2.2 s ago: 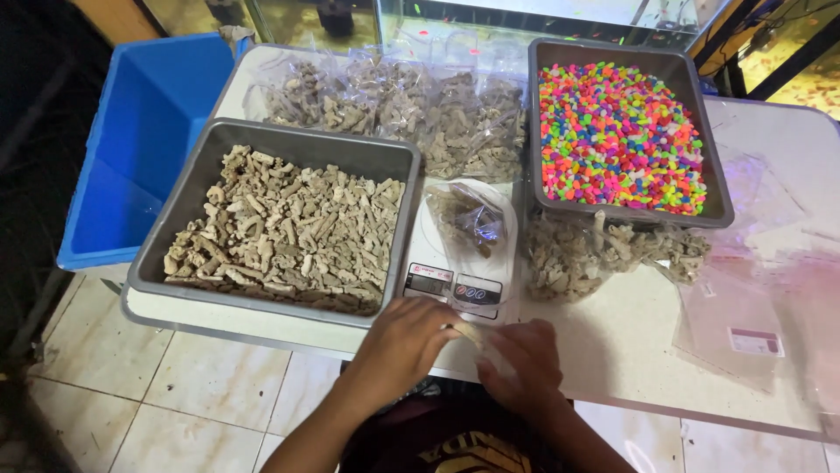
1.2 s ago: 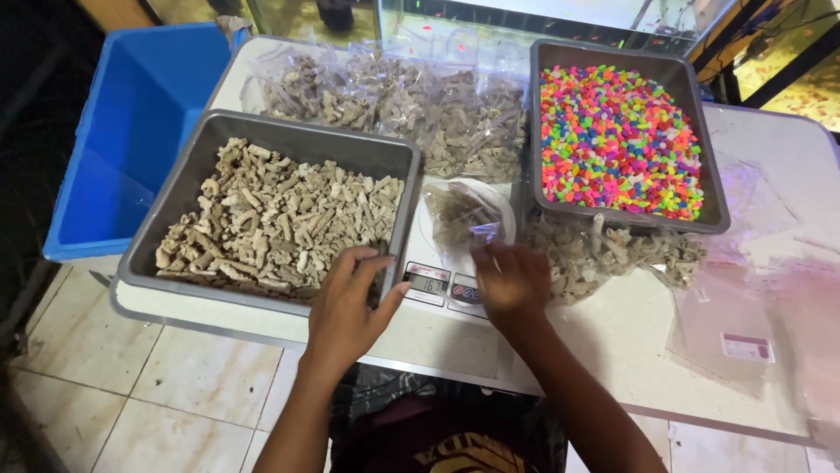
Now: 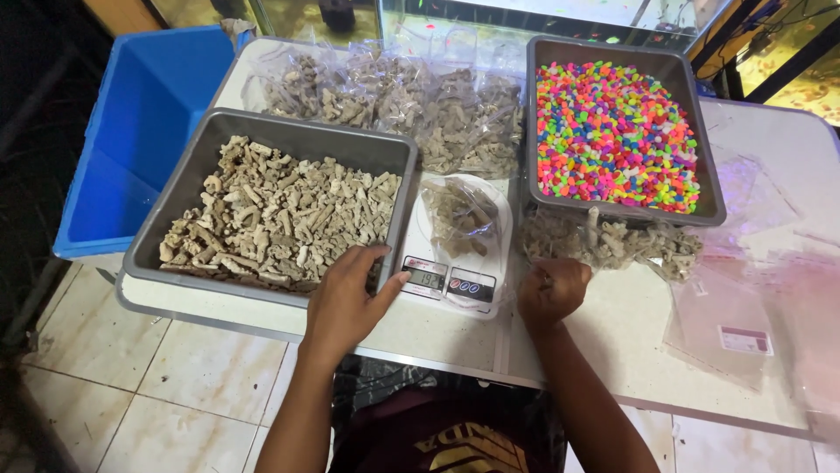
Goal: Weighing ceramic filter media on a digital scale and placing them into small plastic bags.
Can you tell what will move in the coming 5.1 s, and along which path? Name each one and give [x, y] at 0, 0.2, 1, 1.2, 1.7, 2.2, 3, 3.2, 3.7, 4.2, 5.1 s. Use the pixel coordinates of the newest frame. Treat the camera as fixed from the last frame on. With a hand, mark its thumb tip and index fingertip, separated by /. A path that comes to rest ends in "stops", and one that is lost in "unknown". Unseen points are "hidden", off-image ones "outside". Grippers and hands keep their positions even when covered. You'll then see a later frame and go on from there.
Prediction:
beige ceramic media piece: hidden hidden hidden hidden hidden hidden [347, 239] [369, 239] [471, 304] [466, 285] [461, 273]
left hand: [403, 276]/[389, 249] [404, 277]/[388, 251] [346, 275]/[349, 263] [341, 272]/[342, 262] [347, 279]/[346, 264] [340, 277]/[340, 275] [341, 255]/[342, 248] [358, 249]/[366, 237] [458, 304]/[467, 306] [457, 288]/[460, 287] [456, 287]/[461, 271]
right hand: [546, 266]/[537, 269] [546, 267]/[538, 269] [548, 266]/[537, 269] [546, 265]/[536, 269] [546, 265]/[536, 268] [545, 265]/[534, 269] [547, 266]/[538, 271] [544, 275]/[534, 272] [471, 329]/[475, 311] [467, 298]/[468, 293] [465, 271]/[482, 274]

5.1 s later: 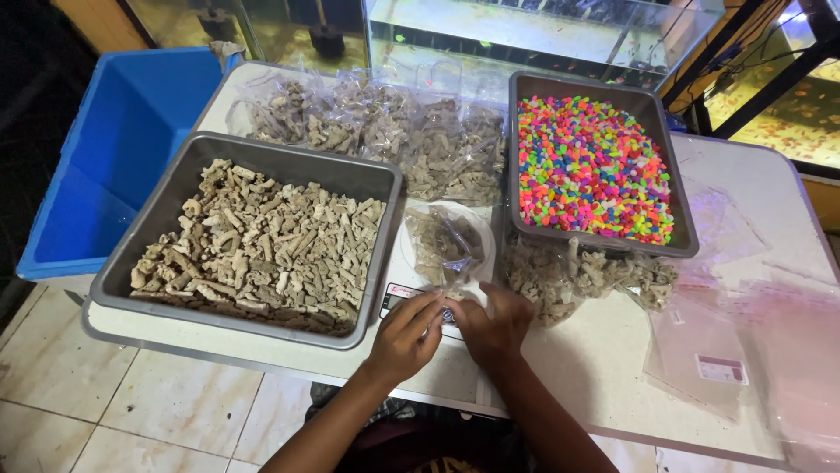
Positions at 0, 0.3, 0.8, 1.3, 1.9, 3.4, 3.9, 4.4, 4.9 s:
clear plastic bag of ceramic media: [444, 246] [444, 246] [444, 246] [444, 246] [444, 246] [444, 246] [446, 251] [448, 283] [459, 346]
left hand: [440, 315]/[445, 299] [439, 314]/[446, 298] [431, 315]/[439, 298] [427, 314]/[434, 299] [424, 314]/[432, 298] [422, 315]/[430, 303] [419, 322]/[429, 307] [449, 339]/[408, 282] [458, 380]/[441, 281]
right hand: [449, 299]/[466, 302] [444, 295]/[459, 298] [444, 305]/[451, 304] [441, 309]/[443, 287] [447, 307]/[446, 297] [454, 304]/[456, 283] [473, 308]/[455, 290] [488, 314]/[473, 301] [505, 341]/[498, 342]

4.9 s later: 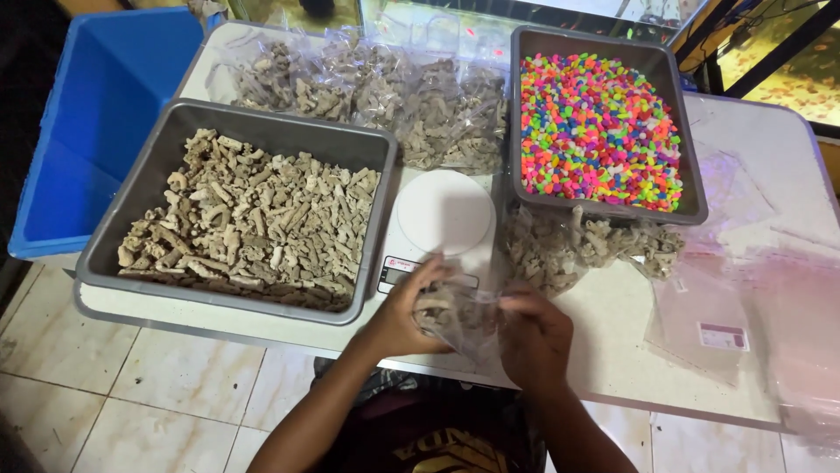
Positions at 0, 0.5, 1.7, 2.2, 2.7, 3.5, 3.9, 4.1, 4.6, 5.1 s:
clear plastic bag of ceramic media: [459, 315] [480, 317] [626, 272] [622, 262] stops
empty clear plastic bag: [698, 315] [698, 315] [698, 315] [698, 315] [698, 315] [732, 315] [742, 325] [674, 325] [476, 302] [479, 314]
left hand: [458, 348]/[440, 249] [476, 346]/[477, 305] [455, 309]/[448, 291] [459, 308]/[453, 294] [458, 313]/[454, 295] [457, 312]/[454, 294] [454, 310]/[453, 292] [456, 315]/[455, 295] [457, 319]/[466, 305] [471, 335]/[456, 332]
right hand: [506, 310]/[499, 310] [552, 311]/[548, 263] [623, 295]/[652, 285] [626, 278]/[638, 265] [654, 298]/[704, 296] [763, 338]/[728, 321] [815, 391]/[800, 345] [730, 358]/[714, 337] [510, 309]/[477, 301] [491, 319]/[501, 303]

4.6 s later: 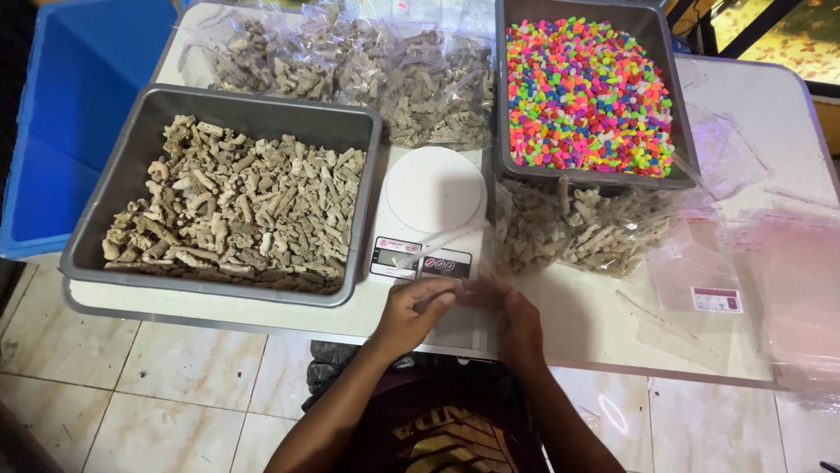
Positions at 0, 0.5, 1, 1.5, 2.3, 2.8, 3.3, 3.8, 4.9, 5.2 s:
empty clear plastic bag: [466, 279] [471, 289] [468, 302] [464, 304] [462, 305] [464, 304] [461, 303] [464, 301] stops
left hand: [450, 297]/[458, 283] [465, 312]/[450, 310] [466, 305]/[454, 309] [463, 303]/[451, 307] [462, 300]/[455, 303] [461, 299]/[458, 302] [462, 298]/[459, 302] [455, 288]/[456, 304] [463, 302]/[448, 310] [447, 283]/[455, 299]
right hand: [503, 284]/[470, 279] [485, 296]/[495, 279] [488, 300]/[510, 267] [487, 294]/[500, 262] [482, 290]/[482, 277] [483, 289]/[481, 276] [482, 290]/[483, 275] [482, 291]/[489, 287] [477, 293]/[478, 273] [478, 291]/[477, 291]

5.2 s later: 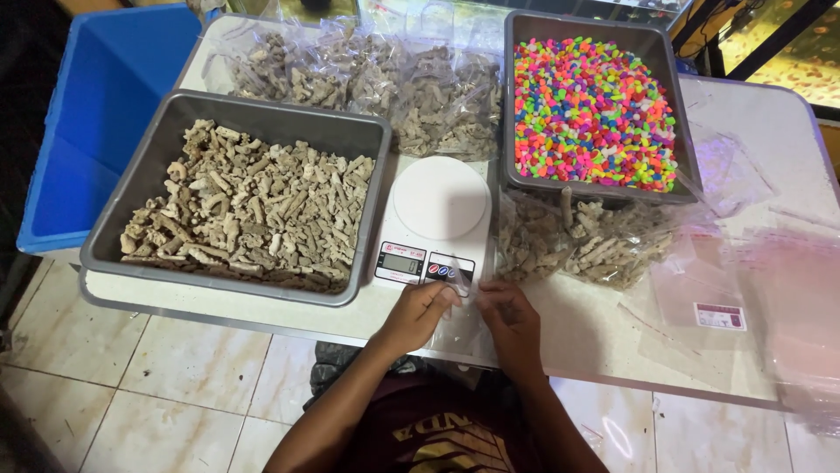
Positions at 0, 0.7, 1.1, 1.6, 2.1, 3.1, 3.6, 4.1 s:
empty clear plastic bag: [470, 302] [485, 300] [471, 290] [457, 296] [453, 299] stops
left hand: [452, 289]/[459, 305] [473, 328]/[468, 281] [443, 288]/[421, 257] [427, 275]/[408, 237] [413, 268]/[403, 239] stops
right hand: [482, 299]/[481, 298] [540, 290]/[528, 299] [507, 291]/[522, 283] [475, 313]/[494, 324] [474, 307]/[475, 309] [478, 306]/[494, 319] [483, 302]/[499, 313] [488, 298]/[495, 303]

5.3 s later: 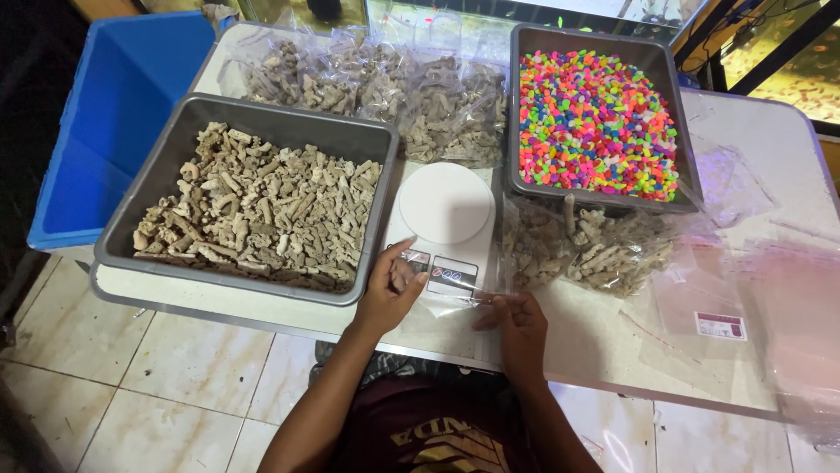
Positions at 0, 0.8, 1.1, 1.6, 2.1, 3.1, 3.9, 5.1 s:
empty clear plastic bag: [455, 297] [455, 295] [462, 285] [477, 282] [474, 276] [466, 282] [466, 279] [457, 233]
left hand: [423, 276]/[410, 242] [424, 275]/[412, 241] [425, 276]/[410, 241] [462, 325]/[450, 272] [456, 314]/[455, 288] [428, 279]/[432, 284] [431, 278]/[437, 281] [440, 268]/[435, 255]
right hand: [500, 296]/[499, 297] [502, 295]/[500, 296] [511, 291]/[502, 291] [536, 292]/[522, 280] [526, 294]/[509, 279] [504, 305]/[495, 283] [477, 305]/[496, 270] [450, 259]/[451, 248]

